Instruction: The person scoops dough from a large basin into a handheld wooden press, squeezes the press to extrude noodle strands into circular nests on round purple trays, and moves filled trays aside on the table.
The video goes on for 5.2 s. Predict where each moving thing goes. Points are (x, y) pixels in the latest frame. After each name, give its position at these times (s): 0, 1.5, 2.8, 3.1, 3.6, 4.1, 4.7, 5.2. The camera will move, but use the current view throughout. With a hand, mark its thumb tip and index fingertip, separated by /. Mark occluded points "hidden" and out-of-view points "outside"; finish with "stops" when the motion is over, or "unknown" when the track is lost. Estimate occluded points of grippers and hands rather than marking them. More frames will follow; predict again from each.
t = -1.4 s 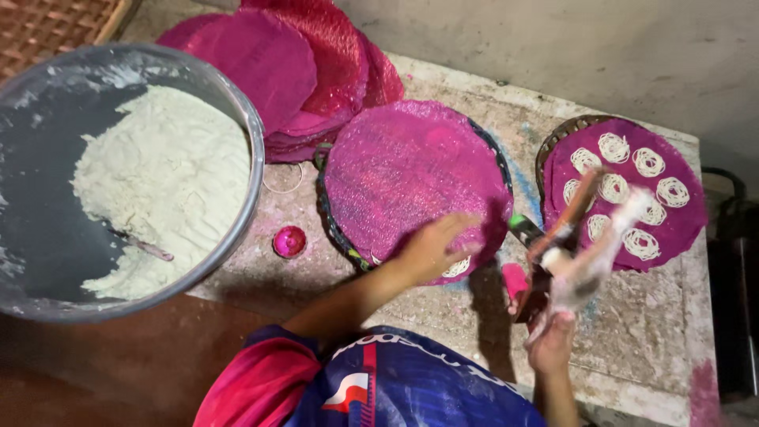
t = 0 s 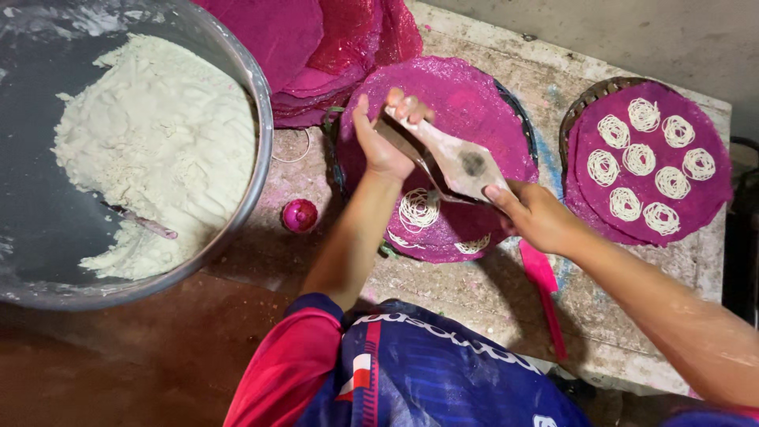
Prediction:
wooden noodle press: (457, 166) (551, 183) (405, 139) (406, 119) (424, 103) (299, 228) (3, 231) outside
left hand: (364, 95)/(392, 107) (408, 200)/(409, 195) (291, 81)/(324, 100) (307, 63)/(342, 70) (370, 140)/(373, 129) (343, 256)/(369, 212) outside (21, 189)/(3, 162)
right hand: (492, 190)/(505, 219) (578, 232)/(523, 223) (437, 150)/(448, 170) (440, 134)/(443, 138) (452, 129)/(455, 143) (382, 266)/(370, 186) (198, 227)/(196, 196) outside

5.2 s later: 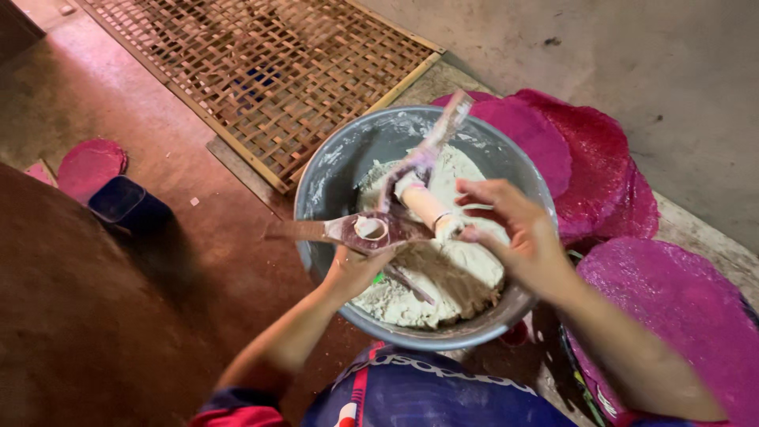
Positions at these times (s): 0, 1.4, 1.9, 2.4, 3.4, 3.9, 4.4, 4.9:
wooden noodle press: (391, 219) (325, 216) (324, 216) (325, 218) (391, 220) (396, 220) (392, 206) (387, 180)
dough-covered knife: (406, 282) hidden hidden (387, 276) (456, 224) (435, 222) (399, 206) (422, 222)
left hand: (395, 247)/(393, 225) (348, 219)/(318, 186) (349, 219)/(320, 190) (349, 221)/(320, 192) (406, 237)/(393, 195) (404, 235)/(393, 201) (403, 223)/(395, 204) (393, 193)/(385, 166)
right hand: (466, 233)/(462, 188) (385, 241)/(384, 235) (386, 228)/(371, 220) (405, 276)/(404, 277) (492, 229)/(487, 221) (463, 233)/(459, 227) (443, 243)/(431, 256) (460, 268)/(453, 243)

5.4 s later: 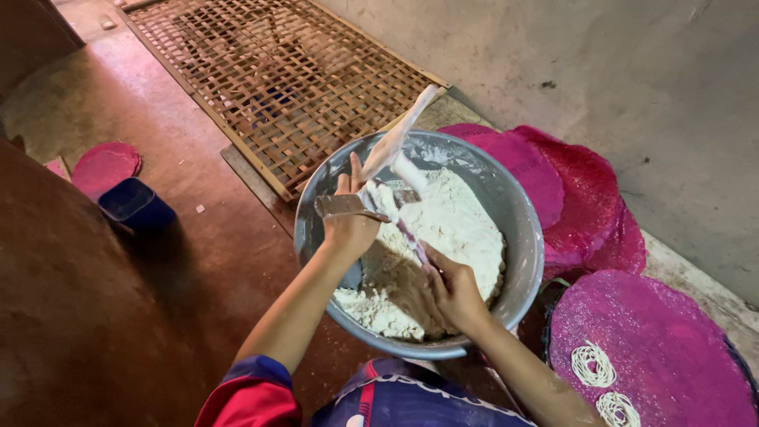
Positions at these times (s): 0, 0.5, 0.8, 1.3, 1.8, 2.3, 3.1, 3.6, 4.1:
wooden noodle press: (374, 190) (390, 226) (379, 224) (372, 194) (607, 371) outside outside outside (728, 421)
dough-covered knife: (410, 240) (411, 248) (418, 239) (409, 262) (400, 283) stops
round dark tray with purple mesh: (650, 362) (650, 362) (650, 362) (650, 362) (650, 362) (650, 362) (647, 384) (664, 378) (664, 378)
left hand: (376, 207)/(349, 156) (406, 251)/(393, 197) (381, 240)/(376, 193) (371, 230)/(374, 221) (553, 367)/(551, 348) outside (576, 356)/(559, 341) outside (674, 307)/(690, 315)
right hand: (426, 271)/(421, 243) (433, 258)/(426, 246) (463, 250)/(448, 233) (464, 220)/(449, 192) (714, 424)/outside outside outside outside outside

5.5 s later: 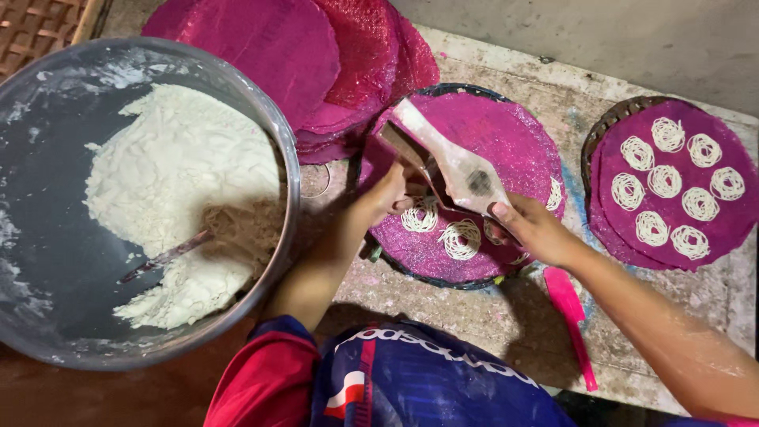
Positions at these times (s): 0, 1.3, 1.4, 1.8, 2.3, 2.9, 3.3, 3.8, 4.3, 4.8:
wooden noodle press: (463, 180) (415, 136) (424, 139) (432, 122) (474, 128) (480, 171) (481, 160) (503, 156) (525, 157) outside
left hand: (402, 157)/(429, 168) (312, 69)/(344, 84) (324, 75)/(353, 89) (339, 69)/(404, 83) (382, 145)/(376, 124) (392, 88)/(415, 118) (395, 86)/(416, 111) (433, 97)/(462, 115) (466, 182)/(464, 148) outside/(420, 401)
right hand: (497, 206)/(488, 218) (449, 146)/(455, 173) (459, 148)/(470, 180) (469, 136)/(462, 147) (504, 151)/(493, 163) (515, 189)/(511, 192) (517, 181)/(518, 187) (539, 179)/(541, 190) (547, 196)/(547, 185) outside/(499, 395)

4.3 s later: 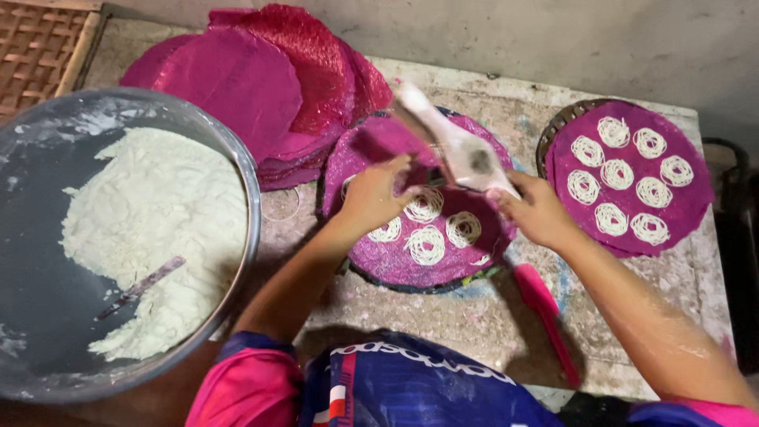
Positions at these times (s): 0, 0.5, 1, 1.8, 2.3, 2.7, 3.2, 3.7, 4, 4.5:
wooden noodle press: (465, 159) (370, 421) (193, 321) (113, 288) (113, 293) (102, 297) (40, 320) outside outside outside
dough-covered knife: (142, 287) (142, 287) (142, 287) hidden hidden hidden hidden (160, 271) (205, 278) (188, 312)
white noodle nest: (384, 228) (384, 228) (384, 228) (381, 218) (360, 205) (125, 294) hidden hidden hidden hidden
left hand: (415, 187)/(411, 157) (364, 417)/(368, 392) (158, 358)/(188, 348) (135, 323)/(144, 313) (156, 303)/(149, 287) (138, 289)/(88, 275) (81, 307)/(17, 298) outside outside outside
right hand: (487, 192)/(490, 183) (431, 421)/(437, 374) (288, 241)/(285, 237) (382, 225)/(386, 212) (366, 208)/(359, 196) (169, 298)/(99, 303) (149, 264)/(100, 272) (134, 285)/(139, 273) (189, 292)/(186, 281) (147, 347)/(131, 339)

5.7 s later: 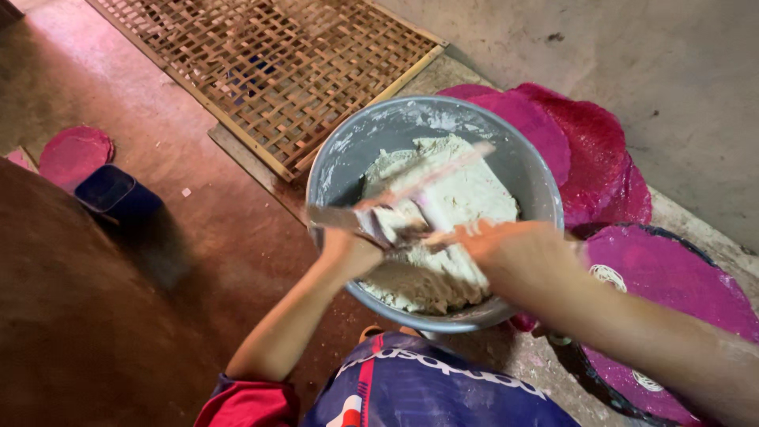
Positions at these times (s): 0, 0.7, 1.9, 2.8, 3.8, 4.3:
wooden noodle press: (391, 219) (395, 220) (363, 146) (729, 420) (726, 357) (710, 337)
dough-covered knife: (429, 240) (440, 224) (410, 238) (415, 275) stops
left hand: (397, 236)/(390, 199) (405, 238)/(402, 186) (359, 164)/(339, 110) (680, 426)/(694, 388) (653, 265)/(675, 264) (641, 243)/(655, 252)
right hand: (476, 247)/(466, 237) (505, 247)/(487, 226) (432, 267)/(423, 244) outside outside/(716, 426) (744, 378)/(717, 394)

